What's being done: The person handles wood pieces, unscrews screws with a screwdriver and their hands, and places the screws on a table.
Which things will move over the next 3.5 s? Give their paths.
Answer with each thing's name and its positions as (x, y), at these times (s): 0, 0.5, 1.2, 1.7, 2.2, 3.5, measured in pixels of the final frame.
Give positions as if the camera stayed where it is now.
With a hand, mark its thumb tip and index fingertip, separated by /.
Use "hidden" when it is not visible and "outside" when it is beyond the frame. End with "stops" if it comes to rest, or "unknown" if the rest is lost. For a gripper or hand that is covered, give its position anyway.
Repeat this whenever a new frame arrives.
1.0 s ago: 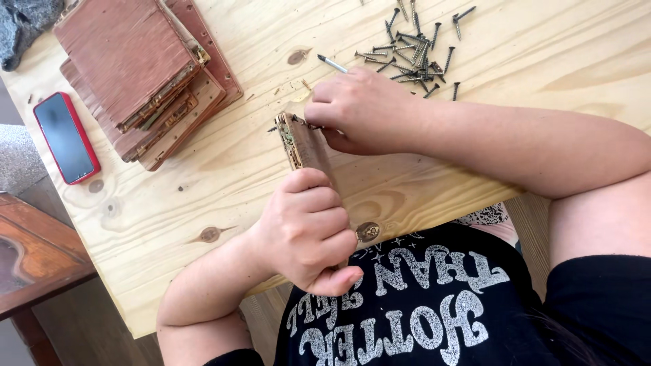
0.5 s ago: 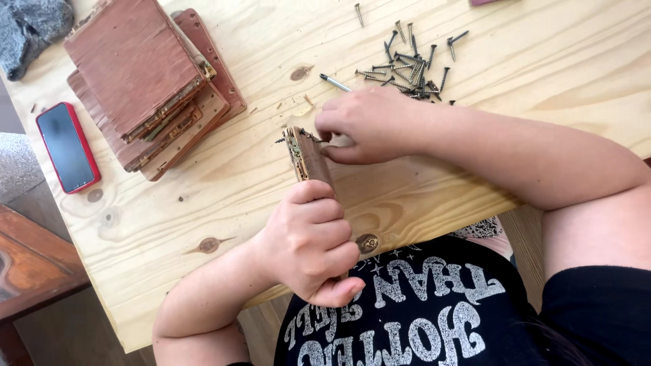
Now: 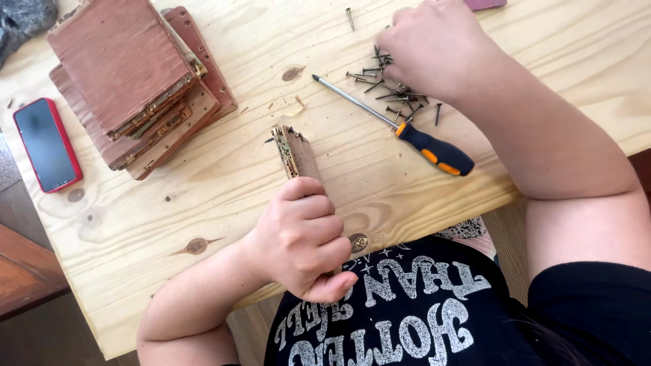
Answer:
square wooden panel: (305, 178) (302, 178) (296, 180) (291, 177) (307, 173) (265, 197)
dark metal screw: (278, 136) (287, 134) (274, 141) (312, 119) hidden hidden
left hand: (355, 278)/(319, 258) (362, 278)/(327, 257) (358, 279)/(326, 257) (361, 274)/(329, 254) (361, 275)/(324, 254) (236, 225)/(189, 169)
right hand: (386, 72)/(400, 54) (312, 133)/(321, 135) (315, 134)/(306, 112) (330, 114)/(346, 113) (319, 143)/(323, 115) (495, 114)/(489, 99)

